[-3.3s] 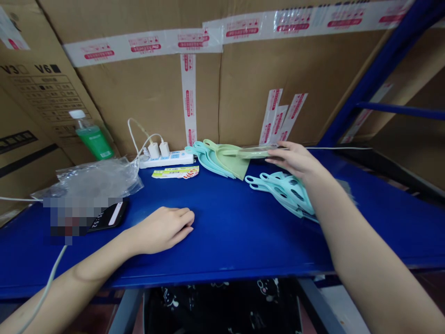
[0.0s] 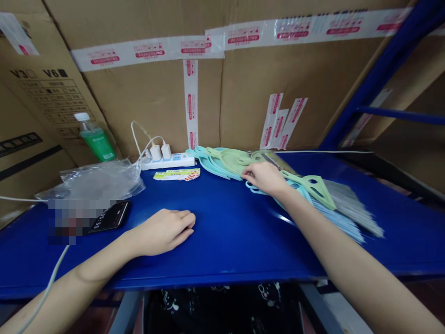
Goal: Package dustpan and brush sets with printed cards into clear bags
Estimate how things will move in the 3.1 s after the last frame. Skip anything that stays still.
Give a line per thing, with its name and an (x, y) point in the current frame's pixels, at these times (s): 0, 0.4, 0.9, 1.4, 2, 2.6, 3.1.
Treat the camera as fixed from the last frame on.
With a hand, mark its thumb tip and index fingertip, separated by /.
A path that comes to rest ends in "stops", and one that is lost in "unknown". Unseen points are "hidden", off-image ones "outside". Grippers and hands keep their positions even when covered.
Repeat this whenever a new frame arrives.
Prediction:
light green dustpan: (236, 161) (230, 161) (217, 167) (205, 177) (198, 189) (198, 192) (200, 197)
left hand: (192, 229)/(185, 235) (192, 229)/(185, 235) (192, 229)/(187, 235) (193, 223)/(187, 230) (190, 211)/(190, 214) (190, 214)/(190, 219) (192, 219)/(193, 223)
right hand: (243, 175)/(241, 179) (240, 171)/(238, 175) (229, 184)/(228, 190) (219, 196)/(220, 203) (212, 212)/(212, 218) (211, 216)/(215, 221) (214, 226)/(225, 227)

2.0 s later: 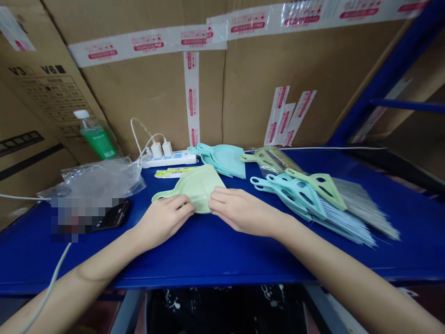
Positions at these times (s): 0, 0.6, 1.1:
left hand: (191, 210)/(191, 213) (191, 213)/(191, 218) (193, 218)/(194, 223)
right hand: (213, 211)/(214, 217) (212, 215)/(217, 220) (215, 226)/(227, 227)

